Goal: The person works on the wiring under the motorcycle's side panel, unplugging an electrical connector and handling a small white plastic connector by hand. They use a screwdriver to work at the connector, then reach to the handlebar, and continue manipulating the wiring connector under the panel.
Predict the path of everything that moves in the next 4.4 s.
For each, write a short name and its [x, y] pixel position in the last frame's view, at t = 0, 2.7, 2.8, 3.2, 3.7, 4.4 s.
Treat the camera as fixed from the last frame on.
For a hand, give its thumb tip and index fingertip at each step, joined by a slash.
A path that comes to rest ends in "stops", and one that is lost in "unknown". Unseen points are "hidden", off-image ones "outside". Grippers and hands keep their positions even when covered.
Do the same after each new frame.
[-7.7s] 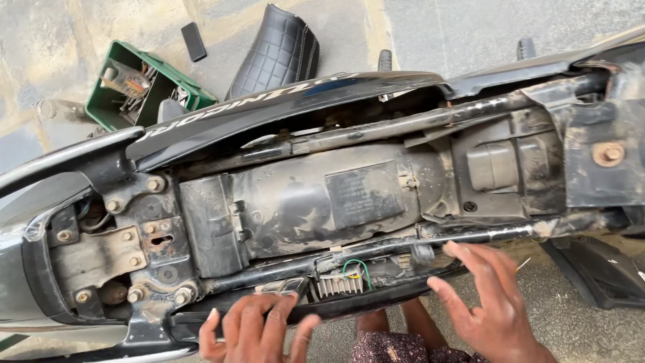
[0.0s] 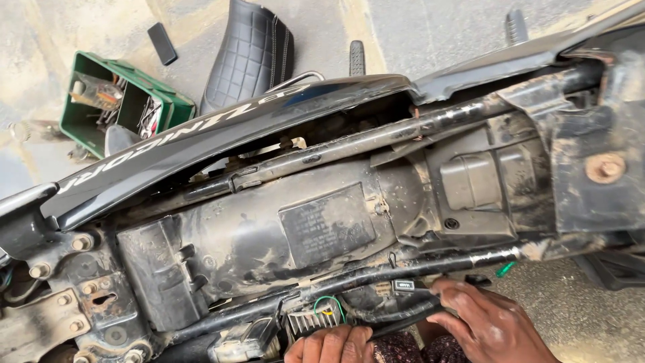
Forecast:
black Unicorn side panel: [388, 327] hidden hidden hidden hidden outside
right hand: [441, 317]/[449, 297] [453, 328]/[423, 296] unknown

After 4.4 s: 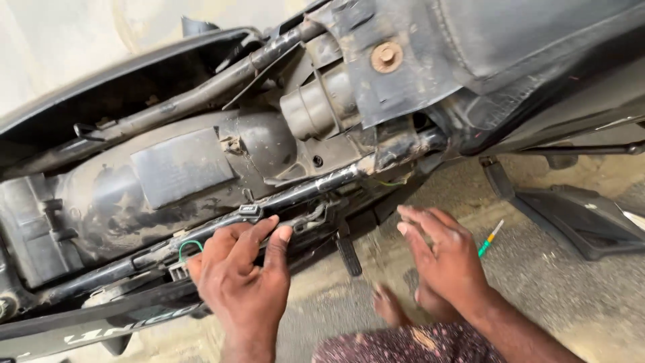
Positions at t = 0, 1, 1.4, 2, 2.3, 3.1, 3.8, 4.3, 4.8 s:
black Unicorn side panel: [126, 318] [133, 308] [141, 308] [148, 320] [180, 281] stops
red wiring connector: hidden [395, 173] [395, 173] [395, 173] [391, 172] [395, 167] [381, 197] [375, 197] [373, 206]
dusty starter relay with fuse socket: hidden [382, 185] [382, 185] [396, 196] [392, 189] [395, 183] [402, 197] [393, 196] [389, 206]
left hand: [289, 230]/[271, 220] [339, 263]/[324, 250] [347, 283]/[333, 271] [361, 300]/[348, 291] [414, 312]/[424, 303] [385, 239]/[386, 225] [378, 235]/[388, 213] [399, 225]/[386, 205] [389, 227]/[387, 211]
right hand: [404, 231]/[401, 209] [374, 236]/[380, 229] [375, 251]/[379, 240] [401, 258]/[440, 199] [393, 243]/[432, 195] [407, 211]/[422, 186] [408, 226]/[430, 228] [404, 225]/[417, 216] [401, 222]/[409, 206]

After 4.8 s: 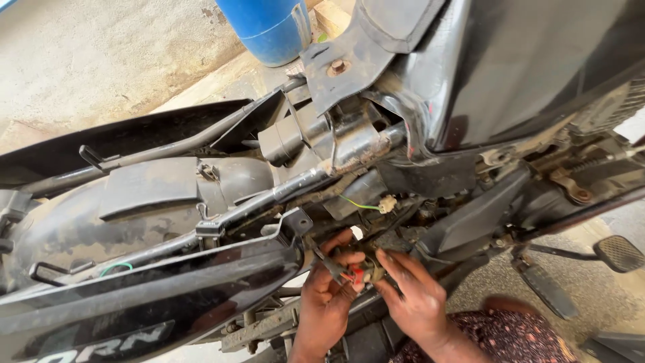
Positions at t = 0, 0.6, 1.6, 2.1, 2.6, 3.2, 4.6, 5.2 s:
red wiring connector: [356, 273] [352, 280] [371, 250] [369, 250] [373, 246] [372, 251] [358, 261] [363, 268]
dusty starter relay with fuse socket: [372, 270] [367, 273] [384, 244] [382, 244] [381, 248] [383, 251] [375, 253] [377, 259]
left hand: [361, 278]/[359, 257] [359, 276]/[357, 261] [374, 261]/[357, 235] [382, 263]/[362, 244] [388, 274]/[371, 255] [386, 285]/[370, 263] [373, 275]/[359, 256] [373, 276]/[358, 258]
right hand: [379, 280]/[382, 250] [371, 281]/[378, 252] [384, 251]/[375, 221] [386, 254]/[372, 222] [389, 249]/[373, 226] [391, 257]/[374, 233] [383, 272]/[371, 239] [386, 272]/[371, 243]

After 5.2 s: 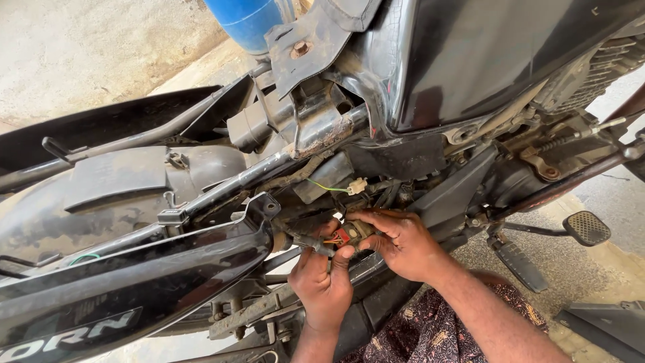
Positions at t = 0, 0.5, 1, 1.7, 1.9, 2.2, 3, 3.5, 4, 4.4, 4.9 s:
red wiring connector: [341, 237] [342, 232] [342, 232] [334, 247] [338, 248] [333, 247] [315, 237] stops
dusty starter relay with fuse socket: [359, 232] [360, 228] [365, 229] [372, 232] [375, 236] [377, 235] [376, 258] [396, 241] [392, 237] [378, 246] hidden
small white blade fuse: hidden hidden hidden hidden [375, 238] [380, 237] [385, 253] [419, 258] [413, 260] [438, 257] [445, 243]
left hand: [351, 244]/[337, 228] [352, 240]/[337, 228] [353, 232]/[342, 222] [333, 247]/[342, 239] [329, 246]/[348, 236] [322, 243]/[351, 237] [391, 264]/[372, 241] [385, 269]/[399, 246] [383, 260]/[391, 236] [389, 260]/[370, 228] [388, 249]/[377, 223]
right hand: [365, 242]/[350, 215] [366, 241]/[352, 213] [368, 245]/[349, 221] [372, 247]/[351, 219] [374, 251]/[355, 219] [378, 248]/[362, 218] [389, 263]/[397, 246] [419, 270]/[429, 261] [412, 271]/[417, 271] [438, 265]/[427, 263] [442, 252]/[433, 250]

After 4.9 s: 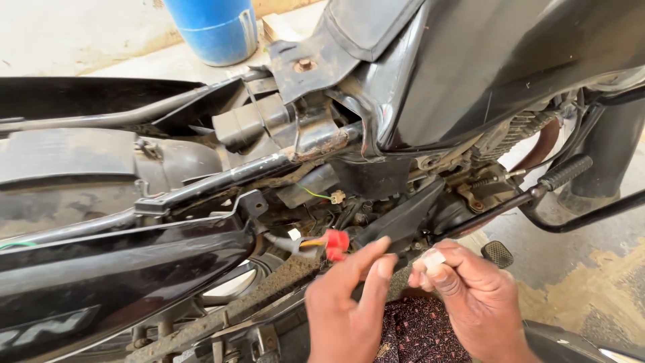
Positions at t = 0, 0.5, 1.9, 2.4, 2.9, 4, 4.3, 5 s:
small white blade fuse: [433, 260] [492, 241] hidden outside outside [359, 317] [358, 321] [357, 325]
left hand: [387, 265]/[375, 240] [479, 259]/[481, 245] [412, 289]/[412, 277] [423, 308]/[422, 293] [423, 309]/[422, 297] [344, 324]/[351, 317] [346, 325]/[352, 324] [345, 329]/[349, 330]
right hand: [432, 268]/[421, 267] [481, 255]/[463, 241] unknown

